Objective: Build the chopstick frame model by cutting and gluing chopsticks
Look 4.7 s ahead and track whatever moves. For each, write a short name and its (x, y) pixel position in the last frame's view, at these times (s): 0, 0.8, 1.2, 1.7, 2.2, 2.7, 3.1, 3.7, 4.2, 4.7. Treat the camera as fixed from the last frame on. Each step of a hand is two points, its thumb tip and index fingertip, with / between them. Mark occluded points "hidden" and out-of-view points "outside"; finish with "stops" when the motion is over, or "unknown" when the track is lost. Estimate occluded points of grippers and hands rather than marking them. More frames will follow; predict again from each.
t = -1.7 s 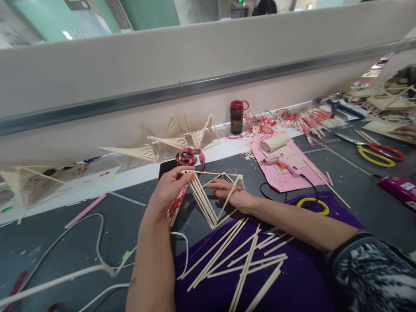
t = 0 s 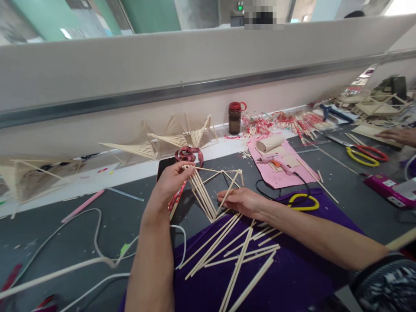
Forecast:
left hand: (196, 168)/(196, 165) (194, 164)/(195, 160) (192, 161)/(193, 161) (184, 160)/(184, 155) (186, 160)/(187, 156) (186, 184)/(180, 176) (207, 198)/(204, 188) (220, 207)/(214, 195) (220, 208)/(215, 196) (220, 208)/(216, 198)
right hand: (224, 199)/(220, 197) (285, 163)/(279, 161) (305, 55)/(301, 53) (245, 136)/(244, 138) (255, 170)/(246, 162) (245, 192)/(240, 188) (244, 193)/(241, 191) (248, 190)/(247, 189) (229, 218)/(225, 213) (231, 208)/(231, 209)

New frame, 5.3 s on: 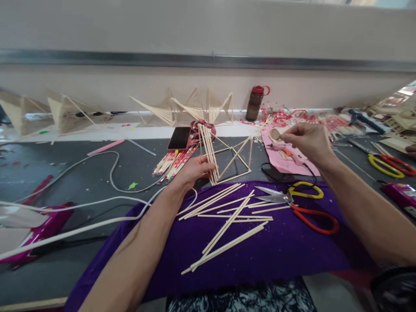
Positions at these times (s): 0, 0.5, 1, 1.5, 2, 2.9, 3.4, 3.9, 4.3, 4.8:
left hand: (218, 167)/(218, 163) (218, 163)/(217, 161) (218, 163)/(217, 161) (203, 156)/(203, 159) (197, 152)/(201, 156) (205, 159)/(204, 157) (198, 156)/(195, 151) (204, 177)/(199, 167) (206, 180)/(202, 172) (205, 159)/(202, 156)
right hand: (282, 137)/(282, 139) (257, 147)/(255, 150) (254, 157)/(250, 158) (248, 169)/(243, 170) (242, 170)/(236, 171) (237, 175)/(234, 178) (239, 173)/(236, 175) stops

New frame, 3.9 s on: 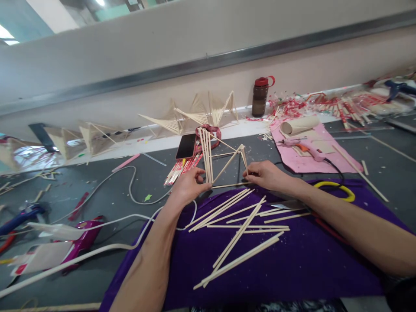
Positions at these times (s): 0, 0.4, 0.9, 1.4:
left hand: (211, 185)/(206, 175) (214, 187)/(209, 179) (209, 167)/(208, 163) (211, 165)/(210, 162)

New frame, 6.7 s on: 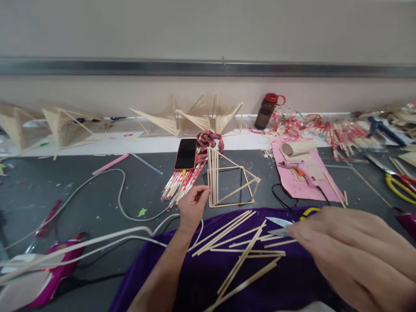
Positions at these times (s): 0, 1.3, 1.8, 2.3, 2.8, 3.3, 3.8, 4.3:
left hand: (207, 192)/(208, 189) (204, 192)/(208, 194) (207, 191)/(208, 187) (207, 190)/(207, 187) (212, 191)/(208, 183) (214, 192)/(210, 183) (213, 192)/(210, 183) (207, 188)/(204, 178)
right hand: (314, 264)/(295, 241) (251, 159)/(244, 158) (224, 169)/(218, 167) (269, 124)/(271, 127) (264, 175)/(257, 167) (263, 191)/(253, 182) (316, 104)/(319, 108) (306, 94)/(302, 105)

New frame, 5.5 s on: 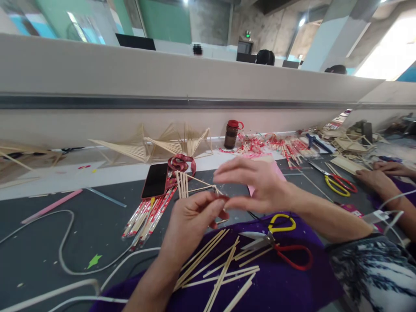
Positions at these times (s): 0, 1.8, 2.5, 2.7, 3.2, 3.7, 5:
chopstick frame model: (195, 188) (195, 188) (195, 188) (195, 188) (201, 216) (201, 217) (202, 205)
single wooden chopstick: (200, 252) (200, 252) (200, 252) (200, 252) (200, 252) (200, 252) (184, 240)
left hand: (221, 200)/(225, 203) (171, 224)/(174, 218) (179, 221)/(173, 209) (183, 222)/(176, 208) (190, 231)/(183, 212) (189, 228)/(180, 211) (189, 239)/(187, 232)

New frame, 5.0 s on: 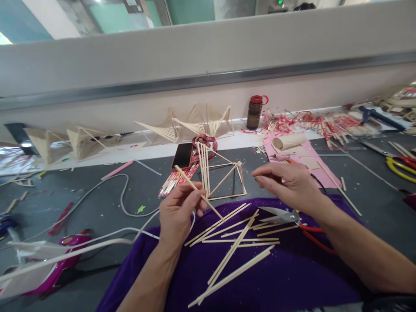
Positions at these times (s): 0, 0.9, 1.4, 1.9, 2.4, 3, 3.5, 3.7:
single wooden chopstick: (198, 192) (224, 202) (220, 204) (227, 205) (243, 178) (245, 167) (219, 143) (213, 151)
left hand: (202, 192)/(202, 187) (226, 203)/(228, 200) (223, 200)/(223, 204) (233, 211)/(232, 213) (235, 216)/(238, 214) (230, 213)/(230, 207) (200, 190)/(196, 179) (204, 192)/(201, 181)
right hand: (258, 179)/(252, 180) (233, 221)/(234, 228) (248, 191)/(246, 199) (226, 176)/(227, 181) (249, 144)/(249, 150) (245, 159)/(242, 159) (218, 132)/(220, 131) (213, 144)/(215, 142)

